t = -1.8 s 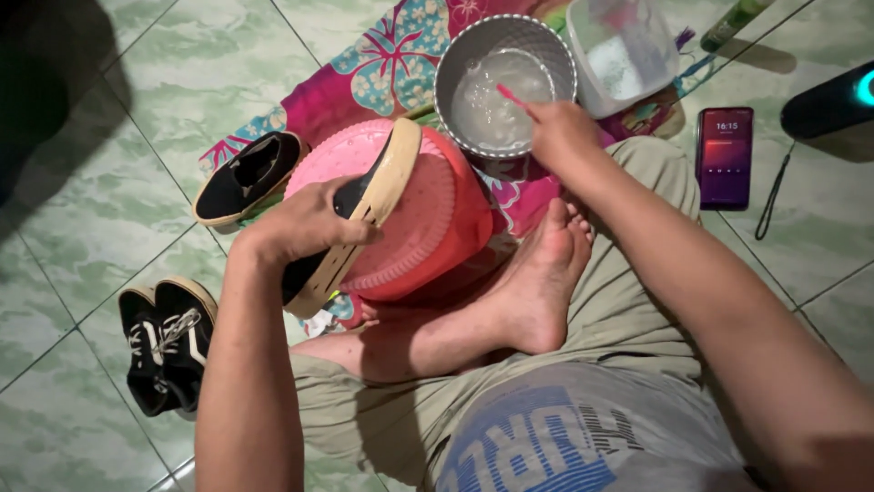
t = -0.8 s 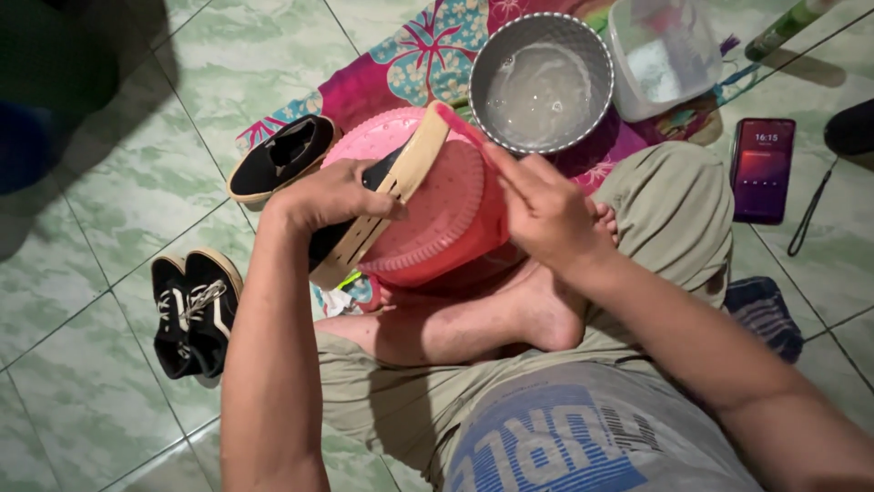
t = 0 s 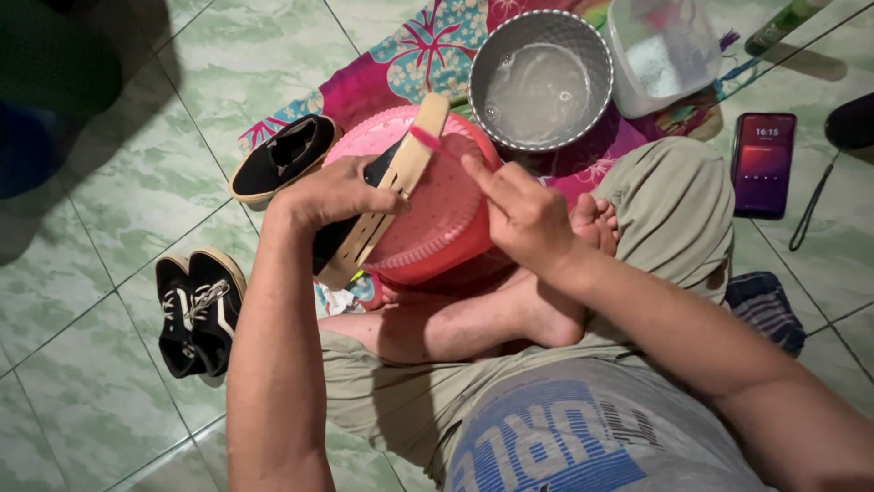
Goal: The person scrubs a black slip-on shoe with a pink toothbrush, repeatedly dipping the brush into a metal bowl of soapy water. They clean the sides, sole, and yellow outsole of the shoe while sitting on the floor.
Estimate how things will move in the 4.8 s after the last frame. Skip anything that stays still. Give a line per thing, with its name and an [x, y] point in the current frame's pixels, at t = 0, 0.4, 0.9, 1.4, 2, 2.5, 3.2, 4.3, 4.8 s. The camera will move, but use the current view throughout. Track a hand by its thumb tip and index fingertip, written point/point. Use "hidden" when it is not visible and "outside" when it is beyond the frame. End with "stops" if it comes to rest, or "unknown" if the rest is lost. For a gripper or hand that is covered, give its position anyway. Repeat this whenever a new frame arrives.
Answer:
black slip-on shoe: [396, 175] [397, 174] [395, 194] [388, 198] [381, 207] [375, 186] [328, 223] [398, 232] [389, 235]
pink toothbrush: [453, 156] [455, 152] [457, 186] [477, 181] [491, 199] [523, 195] [480, 285] [464, 274] [461, 238]
left hand: [413, 205]/[404, 189] [415, 205]/[408, 183] [403, 237]/[392, 174] [396, 246]/[380, 162] [366, 249]/[369, 153] [380, 200]/[339, 235] [286, 246]/[309, 228] [375, 240]/[405, 233] [375, 237]/[410, 241]
right hand: [495, 186]/[461, 166] [497, 184]/[467, 164] [497, 210]/[470, 195] [499, 216]/[484, 191] [518, 226]/[497, 200] [555, 222]/[538, 195] [507, 294]/[478, 290] [519, 279]/[476, 270] [526, 256]/[480, 238]

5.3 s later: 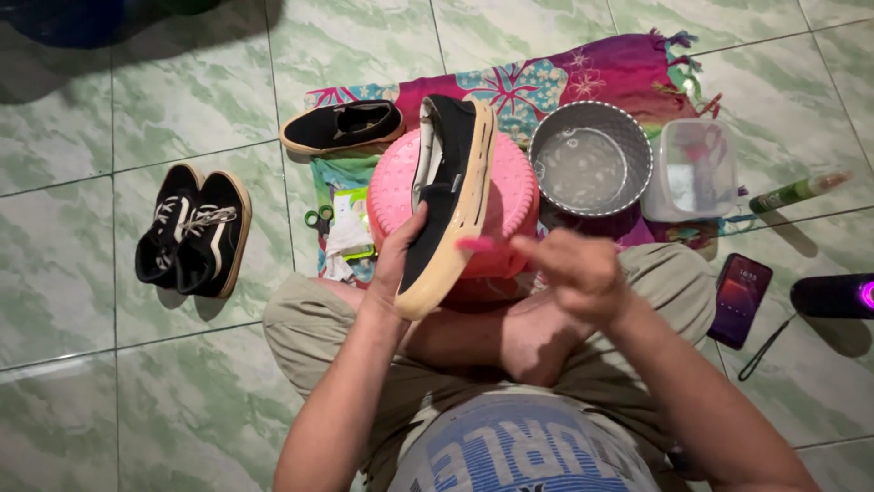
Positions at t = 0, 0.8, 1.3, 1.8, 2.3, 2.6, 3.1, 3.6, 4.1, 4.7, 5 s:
black slip-on shoe: [448, 205] [447, 200] [437, 193] [444, 184] [428, 176] [430, 170] [443, 192] [451, 208] [443, 200] [447, 195] [445, 190]
pink toothbrush: [503, 246] [511, 232] [519, 226] [489, 276] [532, 237] [529, 249] [511, 268] [516, 253] [520, 240] [528, 225] [529, 239]
left hand: [436, 193]/[463, 207] [429, 197]/[456, 209] [425, 192]/[453, 201] [423, 184]/[448, 188] [410, 177]/[413, 170] [413, 184]/[403, 169] [424, 200]/[430, 191] [427, 211]/[444, 208] [426, 201]/[451, 207] [434, 191]/[462, 201] [431, 187]/[459, 194]
right hand: [544, 276]/[515, 247] [543, 221]/[522, 223] [550, 218]/[527, 217] [529, 268]/[500, 253] [559, 228]/[552, 225] [555, 235]/[547, 232] [526, 249]/[521, 251] [528, 238]/[521, 233] [532, 233]/[526, 225] [546, 220]/[539, 214] [542, 230]/[540, 227]

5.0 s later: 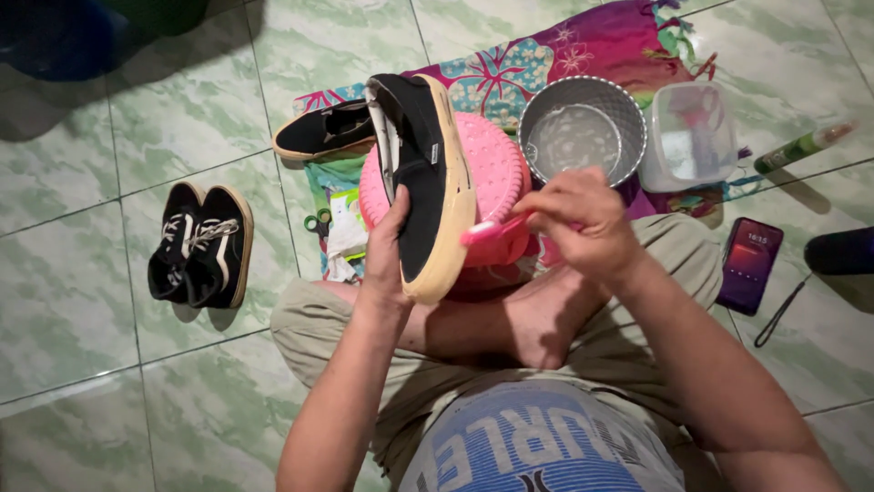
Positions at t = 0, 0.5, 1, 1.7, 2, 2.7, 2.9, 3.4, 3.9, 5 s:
black slip-on shoe: [426, 184] [409, 166] [354, 162] [381, 196] [401, 206] [395, 190] [421, 182] [448, 191] [447, 197] [435, 175]
pink toothbrush: [508, 225] [475, 274] [519, 233] [480, 275] [477, 253] [505, 227] [516, 218] [553, 194] [535, 205] [491, 174]
left hand: [411, 183]/[440, 187] [386, 178]/[383, 165] [374, 186]/[326, 183] [362, 205]/[370, 189] [378, 209]/[394, 196] [407, 193]/[381, 194] [454, 196]/[436, 209] [470, 245]/[472, 169] [449, 253]/[452, 156] [432, 191]/[418, 177]
right hand: [520, 215]/[518, 213] [497, 252]/[490, 252] [541, 222]/[540, 220] [493, 263]/[483, 257] [485, 244]/[480, 242] [514, 241]/[508, 228] [525, 234]/[520, 221] [556, 229]/[559, 193] [554, 236]/[541, 210] [529, 217]/[501, 181]

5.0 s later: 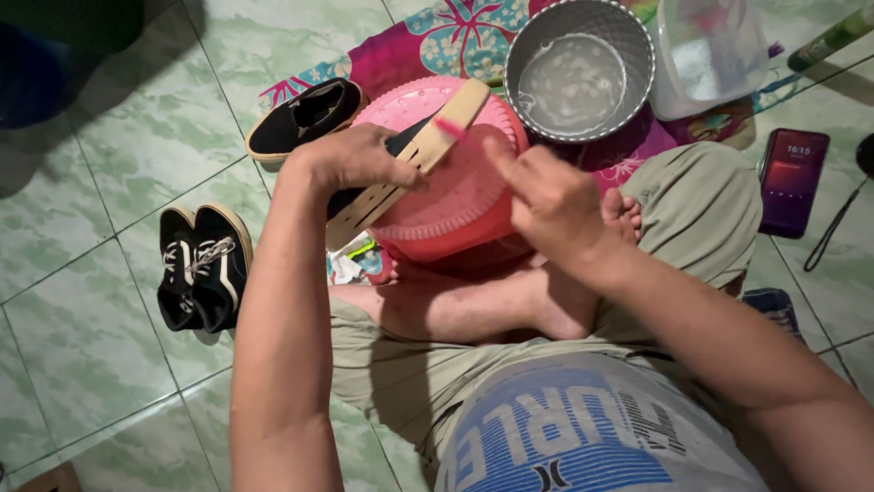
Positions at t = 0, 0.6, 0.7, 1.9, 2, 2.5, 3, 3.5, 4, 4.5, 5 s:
pink toothbrush: [475, 142] [459, 176] [491, 130] [494, 110] [500, 102] [505, 121] [496, 117] [507, 99] [464, 146] [497, 112] [468, 154]
left hand: [416, 173]/[400, 158] [416, 176]/[398, 162] [419, 171]/[402, 153] [429, 191]/[408, 140] [427, 192]/[406, 139] [428, 187]/[409, 135] [424, 187]/[407, 137] [430, 191]/[412, 137] [430, 190]/[413, 138] [428, 187]/[407, 136] [423, 185]/[407, 135]
right hand: [527, 182]/[488, 148] [513, 212]/[471, 184] [542, 178]/[501, 137] [513, 138]/[502, 106] [514, 128]/[500, 98] [519, 141]/[509, 123] [511, 145]/[502, 124] [518, 147]/[509, 118] [512, 167]/[489, 143] [529, 153]/[504, 130] [515, 185]/[482, 158]

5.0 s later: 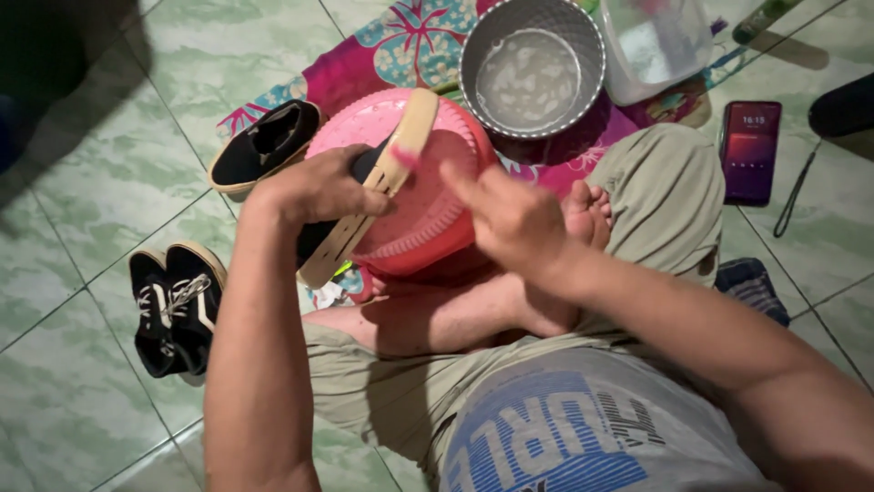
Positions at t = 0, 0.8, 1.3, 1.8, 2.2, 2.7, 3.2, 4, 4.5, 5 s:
black slip-on shoe: [378, 175] [434, 168] [351, 145] [402, 138] [434, 112] [410, 132] [399, 136] stops
pink toothbrush: [432, 171] hidden hidden [422, 154] [475, 94] [450, 102] [422, 153] [517, 48] [559, 62] [585, 76]
left hand: [390, 207]/[370, 156] [431, 196]/[433, 166] [361, 185]/[351, 147] [416, 138]/[415, 128] [445, 152]/[432, 98] [419, 170]/[402, 134] [410, 166]/[398, 134] [390, 159]/[396, 146] [399, 182]/[391, 143] [397, 181]/[392, 143]

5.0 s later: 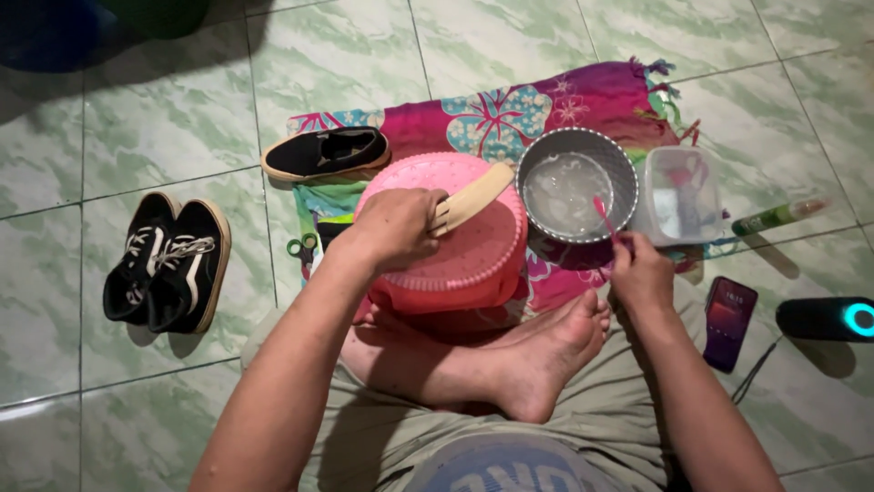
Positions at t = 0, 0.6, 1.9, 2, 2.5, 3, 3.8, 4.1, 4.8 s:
black slip-on shoe: [445, 213] [444, 213] [449, 220] [454, 224] [447, 235] [440, 235] [412, 280] [401, 288] [367, 285]
pink toothbrush: [608, 223] [597, 239] [533, 203] [509, 232] [534, 232] [524, 255] [470, 317] [471, 285] [431, 291]
left hand: [433, 247]/[441, 214] [434, 248]/[443, 212] [433, 252]/[448, 217] [435, 253]/[448, 223] [426, 255]/[444, 231] [411, 261]/[427, 238] [444, 332]/[427, 282] [423, 319]/[409, 300] [381, 298]/[373, 282]
right hand: [617, 245]/[622, 235] [604, 254]/[606, 249] [556, 246]/[541, 213] [541, 277]/[515, 241] [552, 270]/[537, 239] [534, 270]/[523, 248] [503, 355]/[491, 322] [493, 320]/[482, 296] [457, 326]/[444, 302]

